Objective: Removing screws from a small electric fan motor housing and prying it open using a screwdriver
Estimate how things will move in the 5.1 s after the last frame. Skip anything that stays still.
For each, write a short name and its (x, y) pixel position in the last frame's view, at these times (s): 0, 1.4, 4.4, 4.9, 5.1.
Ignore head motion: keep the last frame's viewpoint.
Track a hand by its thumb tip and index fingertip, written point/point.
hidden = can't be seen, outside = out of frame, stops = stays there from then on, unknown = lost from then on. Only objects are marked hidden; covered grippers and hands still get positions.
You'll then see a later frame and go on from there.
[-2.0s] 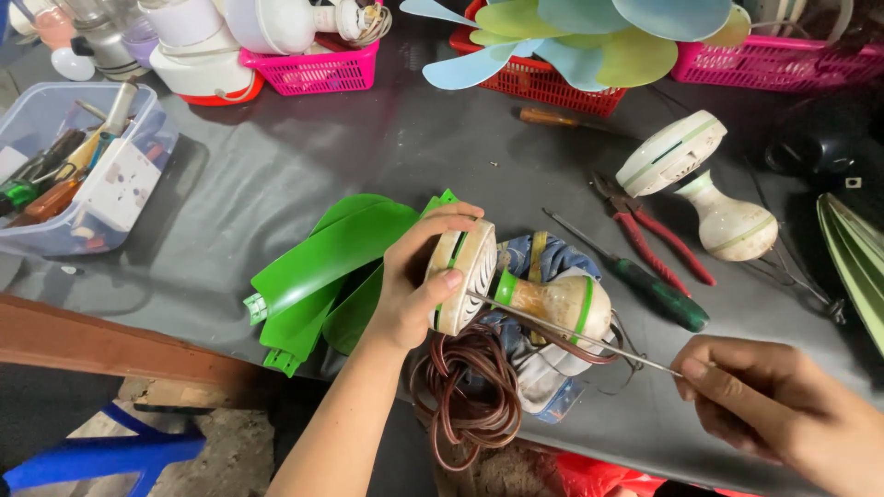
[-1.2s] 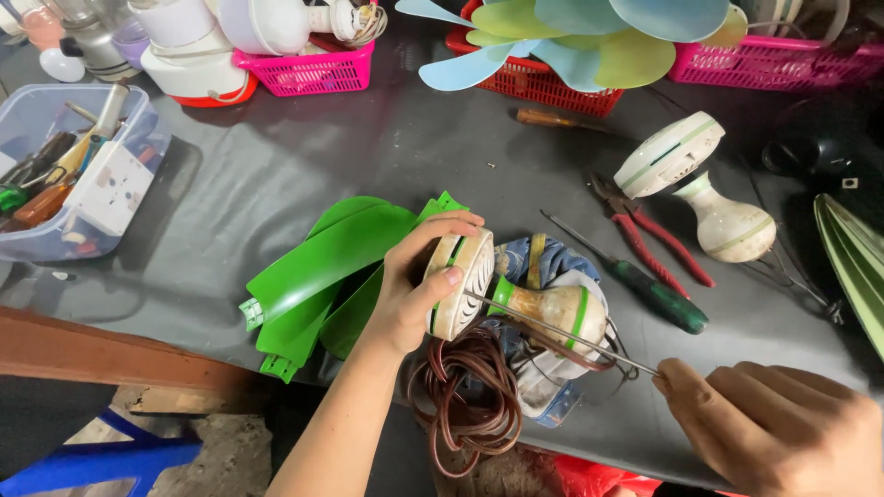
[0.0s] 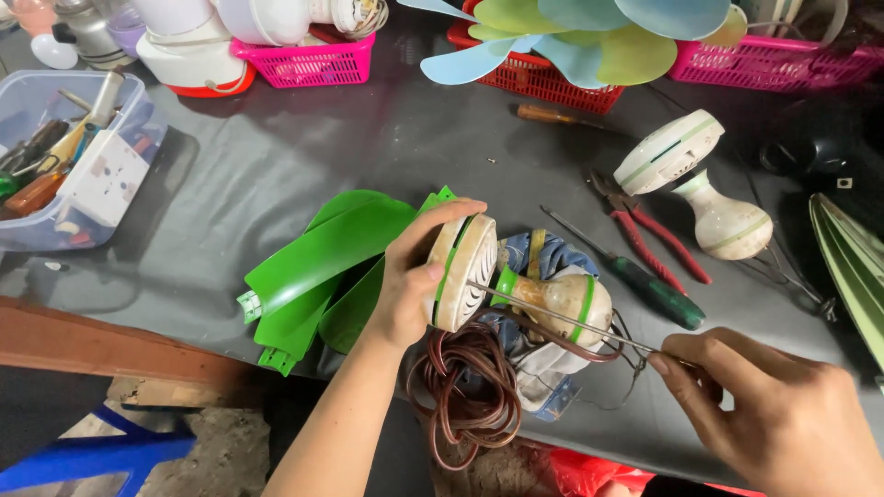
cream and green fan motor housing with brown cord: (500, 286) (514, 262) (462, 237) (474, 229) (477, 228)
long screwdriver with orange handle: (638, 347) (702, 234) (722, 310) (699, 329) (691, 331)
left hand: (443, 268)/(478, 213) (438, 229)/(476, 208) (371, 204)/(441, 185) (383, 204)/(449, 186) (388, 205)/(454, 188)
right hand: (659, 365)/(669, 363) (674, 286)/(659, 275) (770, 312)/(754, 308) (749, 343)/(728, 327) unknown

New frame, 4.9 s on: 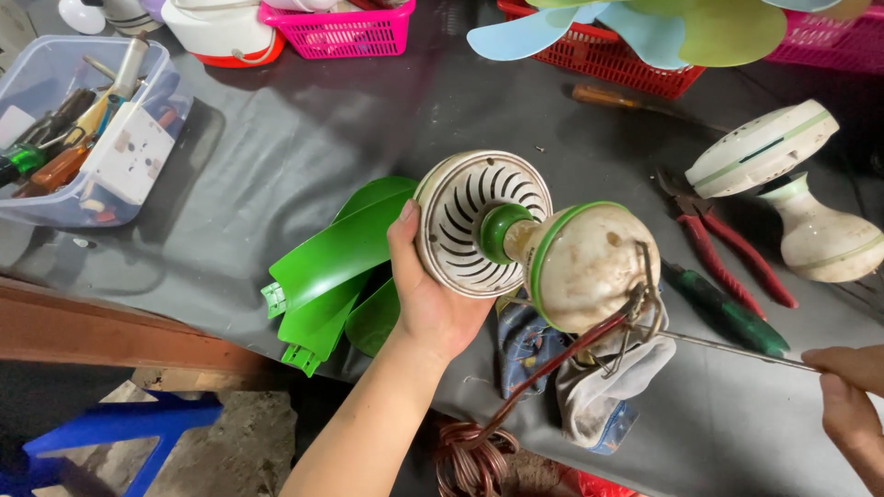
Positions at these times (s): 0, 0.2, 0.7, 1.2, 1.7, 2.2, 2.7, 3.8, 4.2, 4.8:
cream and green fan motor housing with brown cord: (517, 237) (520, 237) (536, 238) (622, 151) (707, 28) (586, 113) (587, 111) (594, 112) (598, 113) (607, 118)
long screwdriver with orange handle: (767, 358) (760, 361) (739, 372) outside outside (727, 225) (717, 217) (719, 215) (730, 213) (736, 215)
left hand: (412, 203)/(490, 184) (417, 206)/(496, 188) (447, 215)/(505, 178) (498, 108)/(564, 72) outside (521, 74)/(531, 54) (527, 84)/(536, 61) (526, 83)/(539, 57) (529, 83)/(543, 58) (547, 91)/(541, 68)

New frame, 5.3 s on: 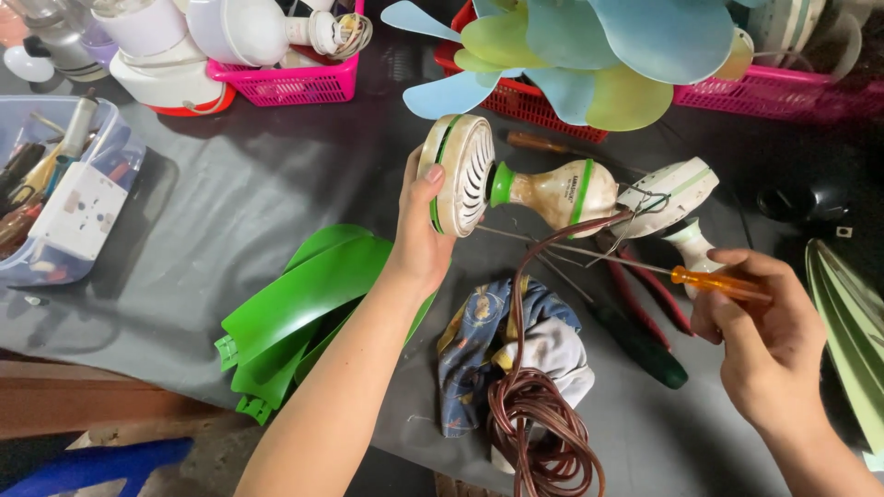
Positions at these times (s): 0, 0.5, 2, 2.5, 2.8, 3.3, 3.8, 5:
cream and green fan motor housing with brown cord: (503, 186) (504, 188) (480, 164) (482, 163) (464, 158) (526, 181) (551, 198) (562, 263)
long screwdriver with orange handle: (628, 264) (628, 275) (671, 251) (716, 223) (867, 261) (714, 192) (671, 264) (677, 358)
left hand: (438, 171)/(452, 148) (437, 172)/(459, 153) (408, 150)/(460, 145) (415, 156)/(461, 148) (393, 151)/(440, 144) (458, 151)/(505, 180) (486, 165)/(532, 209) (570, 298)/(566, 257)
right hand: (732, 285)/(712, 263) (738, 280)/(718, 263) (770, 253)/(729, 263) (801, 268)/(750, 252) (818, 340)/(819, 303) (560, 255)/(631, 247) (532, 270)/(613, 281) (577, 284)/(638, 342)

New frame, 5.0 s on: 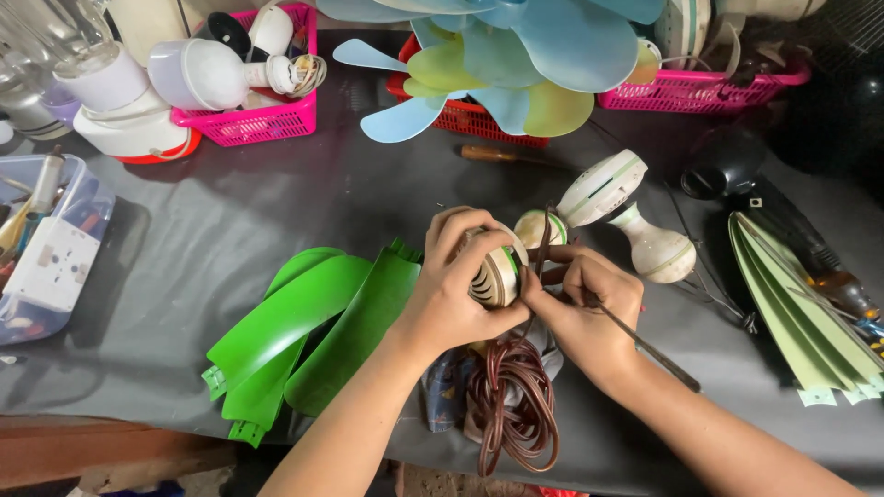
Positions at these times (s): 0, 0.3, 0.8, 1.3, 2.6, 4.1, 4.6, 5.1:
cream and green fan motor housing with brown cord: (511, 253) (508, 259) (495, 264) (493, 269) (487, 277) (490, 294) stops
long screwdriver with orange handle: (615, 320) (589, 320) (629, 279) (647, 183) (617, 201) (594, 213) (588, 218) (580, 224)
left hand: (523, 282)/(511, 246) (507, 299)/(495, 259) (487, 299)/(475, 268) (451, 277)/(453, 275) (440, 271)/(439, 277) (441, 284)/(448, 283) (445, 267)/(444, 265) (443, 262)/(444, 263)
right hand: (527, 270)/(582, 312) (518, 277)/(571, 311) (530, 267)/(586, 302) (560, 229)/(523, 245) (549, 255)/(519, 284) (544, 276)/(517, 308) (544, 277)/(520, 308) (536, 285)/(507, 323)

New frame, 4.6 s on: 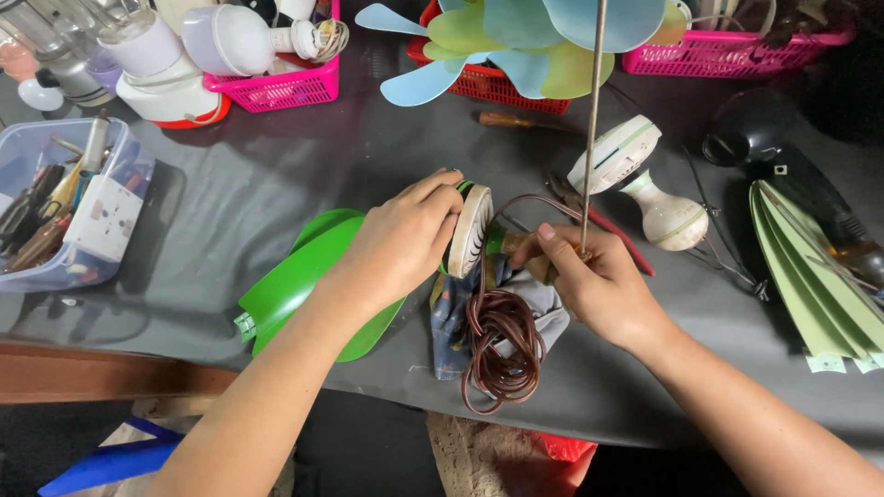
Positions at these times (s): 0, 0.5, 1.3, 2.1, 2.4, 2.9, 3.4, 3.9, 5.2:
long screwdriver with orange handle: (588, 173) (580, 176) (569, 195) (571, 197) (572, 196) (566, 198) (635, 217) (636, 285) (599, 304)
left hand: (451, 220)/(450, 218) (450, 216)/(451, 217) (440, 222)/(450, 220) (439, 218)/(448, 215) (436, 222)/(450, 219) (435, 221)/(446, 220) (441, 216)/(456, 223) (434, 221)/(435, 230) (437, 220)/(434, 232)
right hand: (543, 229)/(520, 260) (535, 235)/(507, 273) (528, 239)/(500, 282) (525, 246)/(502, 278) (524, 248)/(507, 273) (522, 257)/(512, 268) (701, 273)/(666, 274) (678, 293)/(668, 295) (671, 324)/(654, 309)

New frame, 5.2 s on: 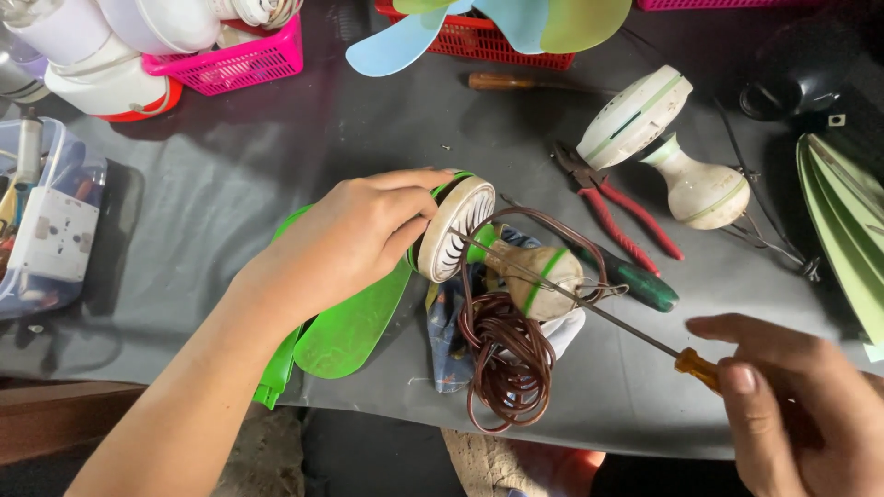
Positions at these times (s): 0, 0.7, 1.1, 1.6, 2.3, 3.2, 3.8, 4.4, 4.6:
long screwdriver with orange handle: (628, 329) (616, 348) (614, 350) (620, 348) (626, 346) (656, 320) (664, 306) (662, 304) (667, 299)
left hand: (421, 226)/(418, 240) (418, 224)/(423, 234) (419, 223)/(431, 232) (422, 224)/(435, 228) (422, 226)/(434, 228) (431, 225)/(446, 217) (432, 223)/(434, 233) (428, 227)/(423, 238) (428, 223)/(422, 236)
right hand: (729, 363)/(701, 333) (691, 411)/(671, 390) (718, 409)/(701, 440) (726, 412)/(702, 406) (722, 414)/(740, 445) (771, 368)/(770, 361) (787, 353)/(798, 314) (770, 348)/(781, 321) (775, 339)/(781, 303)

